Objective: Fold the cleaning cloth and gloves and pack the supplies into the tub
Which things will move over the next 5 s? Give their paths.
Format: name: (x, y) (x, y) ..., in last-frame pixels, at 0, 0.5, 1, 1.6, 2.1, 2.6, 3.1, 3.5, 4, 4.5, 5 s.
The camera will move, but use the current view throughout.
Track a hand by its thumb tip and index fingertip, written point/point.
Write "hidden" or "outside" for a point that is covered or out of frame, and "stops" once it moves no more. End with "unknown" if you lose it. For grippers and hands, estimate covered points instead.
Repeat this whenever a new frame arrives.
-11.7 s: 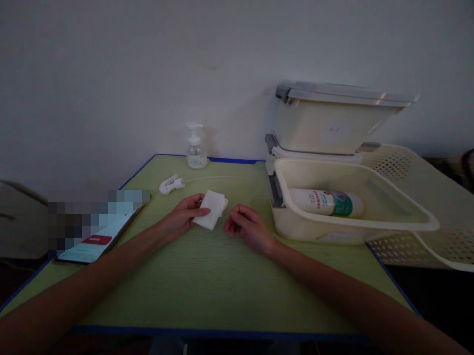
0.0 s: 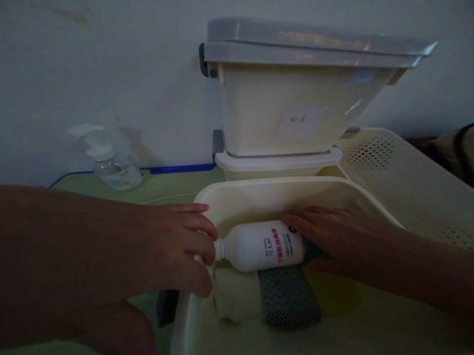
white bottle with teal label: (280, 245) (278, 243) (274, 246) (278, 246) (279, 251) (281, 257) stops
white spray trigger head with tube: hidden hidden (72, 227) (72, 227) (72, 227) (72, 227) (72, 227) (76, 229) (57, 234) (17, 241) hidden

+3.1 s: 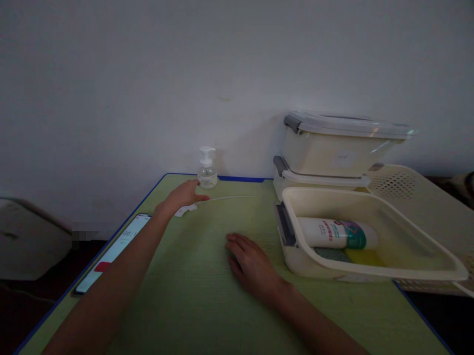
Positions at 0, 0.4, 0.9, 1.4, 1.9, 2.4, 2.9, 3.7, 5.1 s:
white spray trigger head with tube: (189, 208) (191, 208) (193, 207) (202, 202) (258, 222) (323, 211) (313, 206) (306, 207) (308, 213)
right hand: (232, 257)/(224, 247) (232, 258)/(225, 249) (233, 257)/(223, 250) (234, 290)/(227, 289) (405, 245)/(398, 229) (442, 231)/(425, 233) (398, 218)/(398, 228) (374, 219)/(380, 228) (391, 222)/(364, 212)

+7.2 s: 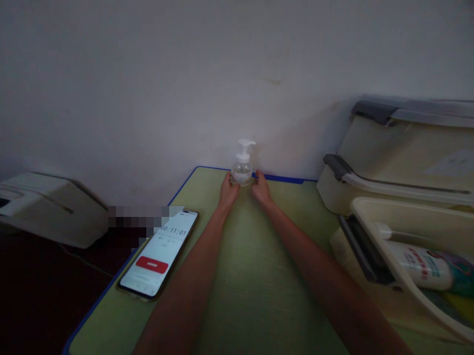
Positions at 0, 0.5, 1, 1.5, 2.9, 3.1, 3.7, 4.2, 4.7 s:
clear pump soap bottle: (242, 169) (243, 172) (250, 177) (263, 199) (267, 216) stops
left hand: (239, 184)/(238, 171) (241, 191)/(238, 171) (239, 200)/(245, 180) (247, 221)/(253, 203) (255, 215)/(260, 214) (253, 212)/(260, 209) (252, 209)/(256, 209) (259, 208)/(261, 209) (255, 206)/(263, 207)
right hand: (250, 183)/(251, 168) (251, 192)/(244, 172) (262, 202)/(253, 182) (266, 229)/(267, 208) (259, 252)/(275, 202) (259, 254)/(275, 202) (261, 252)/(273, 203) stops

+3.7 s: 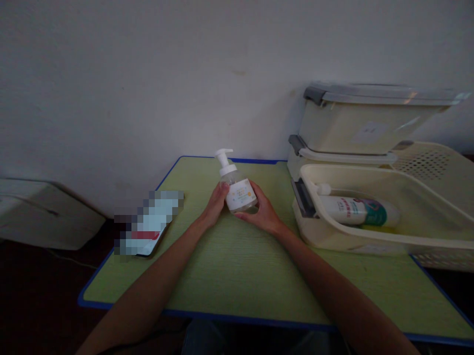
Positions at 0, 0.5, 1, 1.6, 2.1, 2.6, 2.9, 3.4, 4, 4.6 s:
clear pump soap bottle: (237, 187) (238, 187) (237, 186) (232, 190) (231, 189) (231, 188) (228, 182) (274, 163) (445, 181) (394, 214)
left hand: (226, 182)/(233, 185) (230, 179)/(235, 183) (228, 179)/(235, 180) (219, 173)/(227, 175) (217, 176)/(225, 173) (218, 171)/(229, 171) (208, 150)/(223, 152) (224, 94)/(249, 110) (380, 164)/(366, 126) (346, 209)/(342, 192)
right hand: (234, 213)/(244, 176) (235, 211)/(245, 176) (235, 212)/(245, 175) (236, 212)/(245, 178) (234, 211)/(242, 184) (234, 208)/(243, 184) (256, 184)/(230, 191) (268, 216)/(308, 149) (460, 223)/(448, 162) (433, 234)/(381, 202)

